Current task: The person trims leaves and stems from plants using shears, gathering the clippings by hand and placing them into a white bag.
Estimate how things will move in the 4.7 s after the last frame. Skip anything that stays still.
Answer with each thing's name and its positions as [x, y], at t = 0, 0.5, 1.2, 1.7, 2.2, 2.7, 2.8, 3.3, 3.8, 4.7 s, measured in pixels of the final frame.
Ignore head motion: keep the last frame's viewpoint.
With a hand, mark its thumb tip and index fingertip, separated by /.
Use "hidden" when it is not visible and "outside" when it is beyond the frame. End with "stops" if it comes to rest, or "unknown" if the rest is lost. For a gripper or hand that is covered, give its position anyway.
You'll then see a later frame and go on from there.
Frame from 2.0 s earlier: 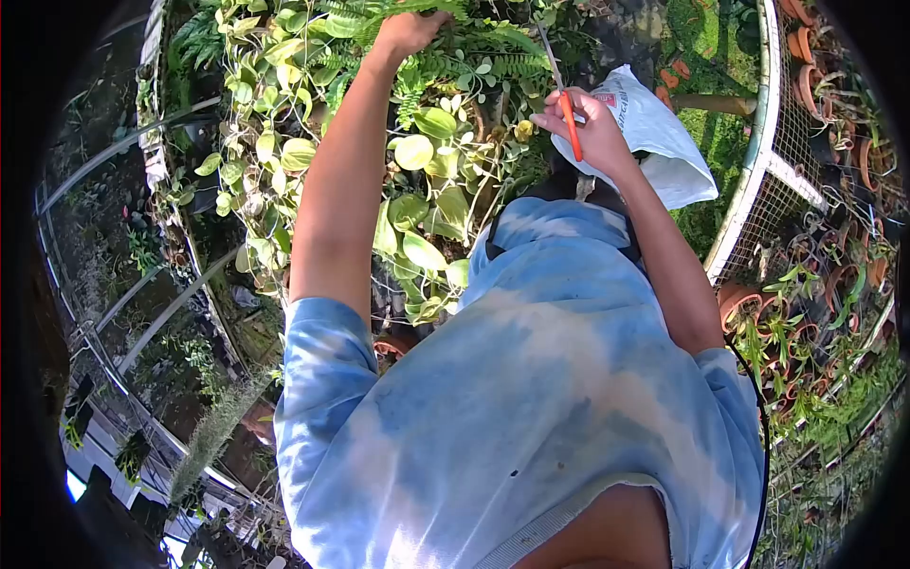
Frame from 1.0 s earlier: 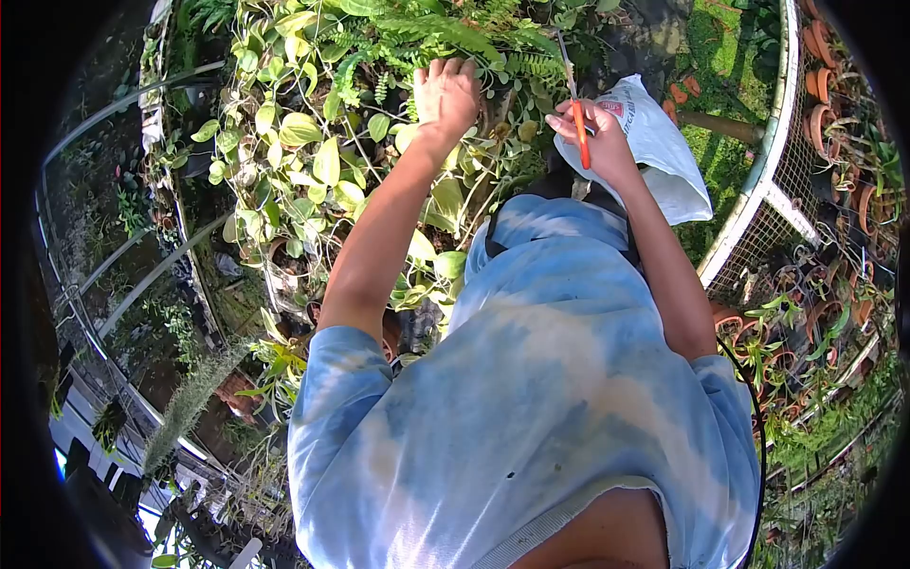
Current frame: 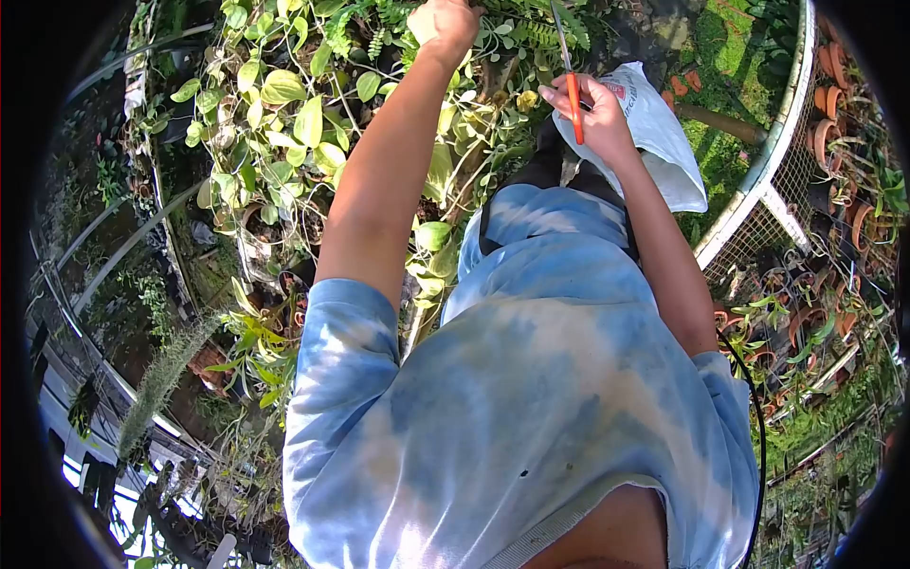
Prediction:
orange-handled shears: [570, 75] [575, 78] [534, 61] [516, 46] [499, 38] [499, 35] [502, 35] [592, 103] [705, 185] [660, 144]
white printed bag: [648, 134] [648, 134] [648, 134] [648, 134] [648, 134] [648, 134] [648, 134] [648, 134] [640, 134] [624, 147]
left hand: [479, 5]/[464, 6] [473, 4]/outside outside outside outside outside outside [558, 76]/[558, 75] [602, 169]/[600, 162] [567, 73]/[555, 63]
right hand: [549, 96]/[557, 91] [553, 100]/[560, 95] [521, 95]/[561, 91] [498, 92]/[550, 69] [490, 68]/[523, 54] [499, 48]/[530, 49] [499, 51]/[536, 51] [569, 135]/[605, 139] [681, 185]/[682, 199] [639, 165]/[648, 166]

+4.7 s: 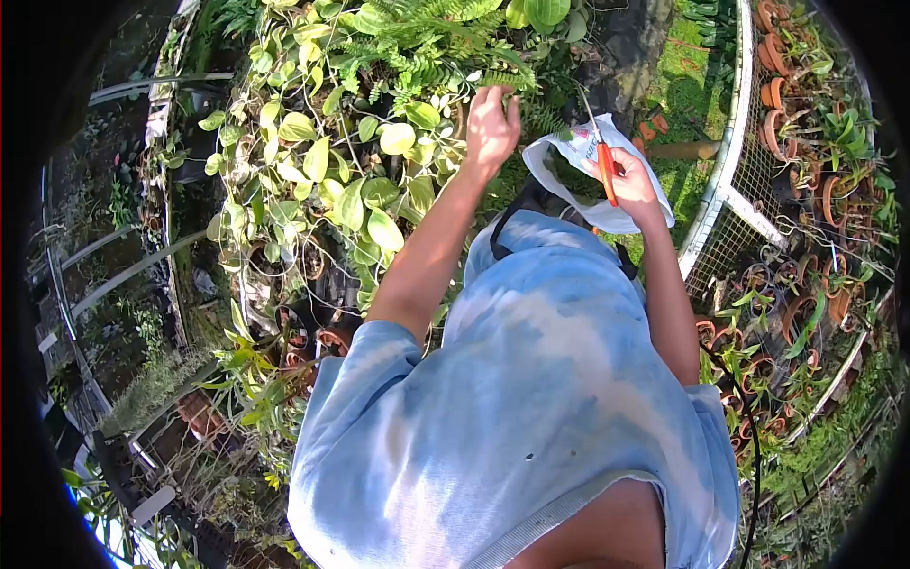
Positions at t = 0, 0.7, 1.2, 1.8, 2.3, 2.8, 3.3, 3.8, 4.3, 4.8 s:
orange-handled shears: [600, 144] [523, 100] [514, 98] [528, 98] [536, 101] [506, 75] [502, 72] [504, 75] [482, 72] [480, 75]
white printed bag: [586, 174] [622, 174] stops
left hand: [517, 99]/[508, 93] [470, 53]/[457, 40] [469, 31]/[465, 31] [450, 9]/[457, 17] [463, 34]/[467, 35] [443, 49]/[442, 49] [456, 41]/[450, 27] [423, 13]/[423, 3] [423, 23]/[427, 21] [410, 12]/[410, 9]
right hand: [585, 164]/[595, 166] [513, 118]/[522, 122] [507, 118]/[521, 118] [518, 117]/[530, 119] [526, 121]/[541, 126] [498, 94]/[508, 99] [492, 87]/[513, 98] [502, 94]/[501, 94] [472, 93]/[489, 99] [472, 97]/[485, 100]

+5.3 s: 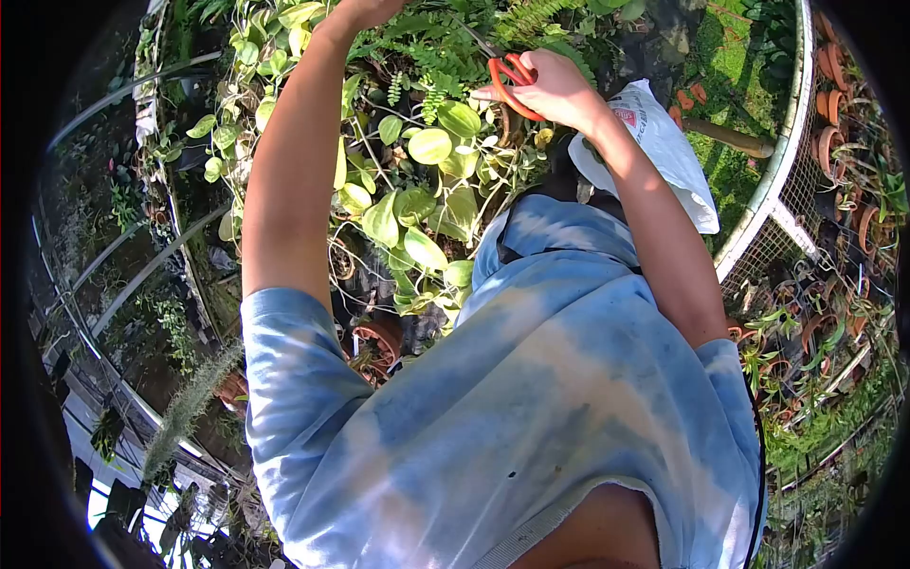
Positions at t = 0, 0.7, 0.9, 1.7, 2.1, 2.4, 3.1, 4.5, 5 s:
orange-handled shears: [498, 61] [449, 35] [445, 33] [444, 34] [448, 31] [486, 50] [712, 242] [609, 115] [569, 95]
left hand: outside outside outside outside outside [450, 3]/[452, 7] [657, 202]/[662, 190] [538, 43]/[532, 27] [489, 37]/[495, 29]
right hand: [490, 94]/[538, 88] [459, 50]/[480, 36] [457, 47]/[477, 36] [454, 51]/[475, 31] [454, 49]/[475, 36] [492, 91]/[517, 54] [684, 250]/[694, 266] [586, 147]/[609, 149] [560, 134]/[594, 110]

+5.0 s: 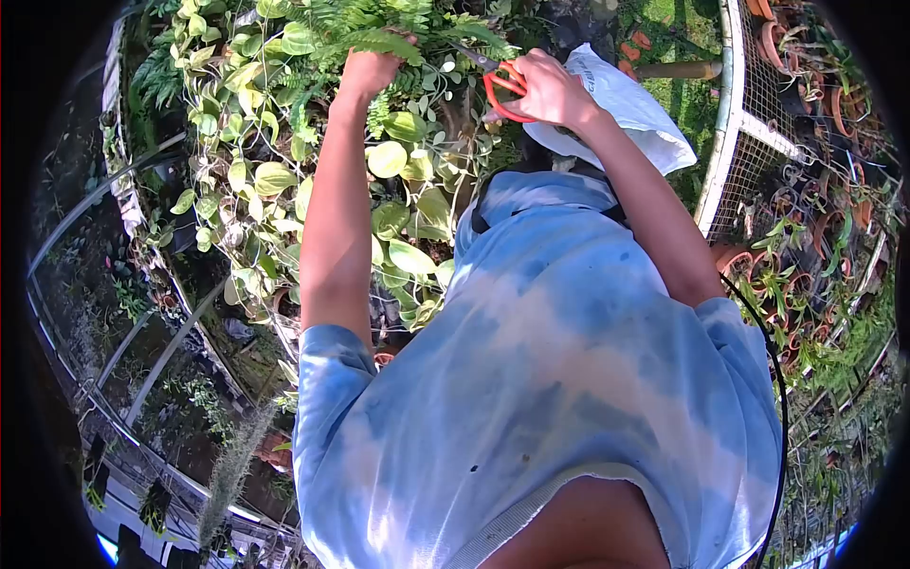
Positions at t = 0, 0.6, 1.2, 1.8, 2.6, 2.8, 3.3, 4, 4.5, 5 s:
orange-handled shears: [493, 71] [495, 69] [473, 69] [467, 67] [466, 66] [476, 67] [623, 135] [690, 165] [643, 135] [652, 123]
white printed bag: [626, 111] [626, 111] [626, 111] [626, 111] [626, 111] [626, 111] [626, 111] [619, 119] [607, 122] [604, 114]
left hand: [405, 44]/[410, 35] [430, 53]/[435, 42] [412, 46]/[405, 43] [409, 46]/[405, 43] [408, 37]/[405, 40] [404, 24]/[400, 28] [567, 133]/[562, 130] [603, 153]/[604, 148] [581, 147]/[574, 140] [585, 146]/[580, 137]
right hand: [497, 109]/[523, 77] [503, 111]/[520, 64] [477, 109]/[492, 58] [472, 108]/[497, 77] [470, 107]/[493, 75] [475, 107]/[503, 77] [613, 173]/[634, 152] [672, 194]/[688, 188] [630, 171]/[645, 161] [638, 142]/[640, 148]

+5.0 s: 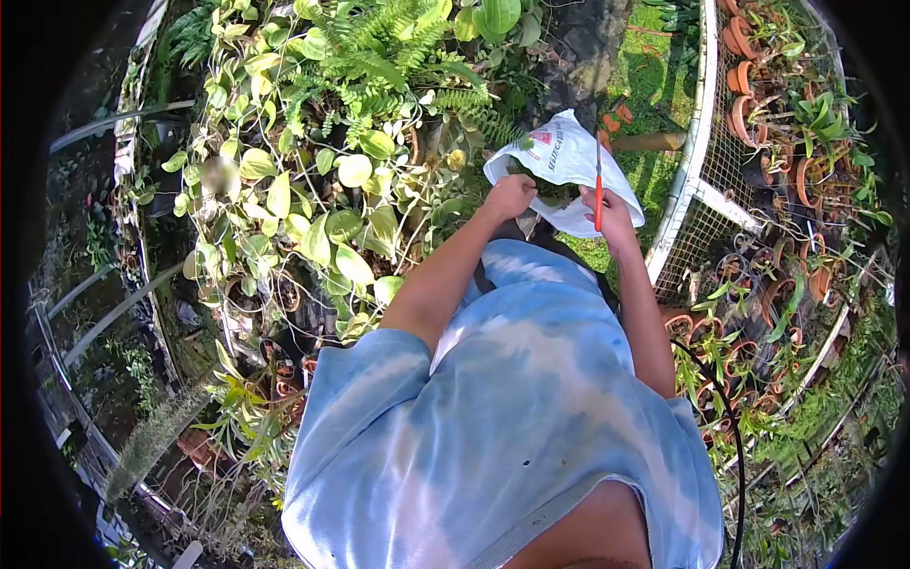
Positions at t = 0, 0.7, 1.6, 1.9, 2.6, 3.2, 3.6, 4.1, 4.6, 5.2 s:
orange-handled shears: [599, 176] [544, 122] [523, 129] [523, 134] [506, 128] [499, 131] [504, 132] [496, 136] [495, 136] [509, 137]
white printed bag: [563, 171] [533, 169] [496, 174] stops
left hand: [533, 192]/[531, 185] [463, 123]/[453, 109] [374, 113]/[356, 108] [335, 111]/[341, 102] [355, 110]/[366, 122] [400, 97]/[387, 94] [386, 90]/[375, 88] [365, 85]/[361, 85] [372, 104]/[371, 94] [392, 81]/[381, 81]
right hand: [581, 192]/[584, 199] [530, 142]/[532, 143] [510, 150]/[518, 152] [509, 154]/[519, 157] [493, 151]/[507, 155] [488, 159]/[500, 155] [494, 158]/[506, 155] [490, 159]/[499, 157] [490, 159]/[495, 155] [497, 160]/[510, 148]

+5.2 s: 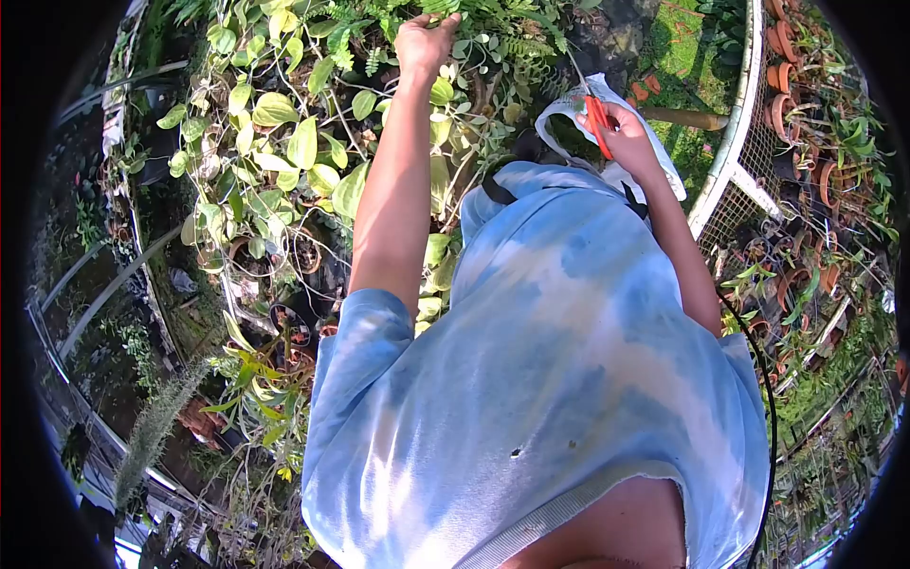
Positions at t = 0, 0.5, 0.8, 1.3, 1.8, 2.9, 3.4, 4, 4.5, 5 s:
orange-handled shears: [590, 98] [578, 101] [581, 100] [582, 97] [578, 100] [504, 69] [492, 66] [509, 89] [472, 68] [423, 40]
left hand: [461, 21]/[443, 20] [426, 20]/[419, 23] [426, 4]/[425, 12] [423, 35]/[414, 27] [414, 7]/[414, 13] [444, 30]/[445, 36] [435, 28]/[434, 31] [422, 77]/[423, 80] [363, 57]/[368, 57] [320, 29]/[327, 32]
right hand: [579, 121]/[586, 109] [571, 125]/[577, 119] [572, 124]/[578, 117] [574, 120]/[578, 115] [571, 125]/[579, 120] [524, 109]/[530, 65] [507, 85]/[514, 63] [508, 122]/[515, 114] [465, 91]/[493, 101] [430, 61]/[448, 33]

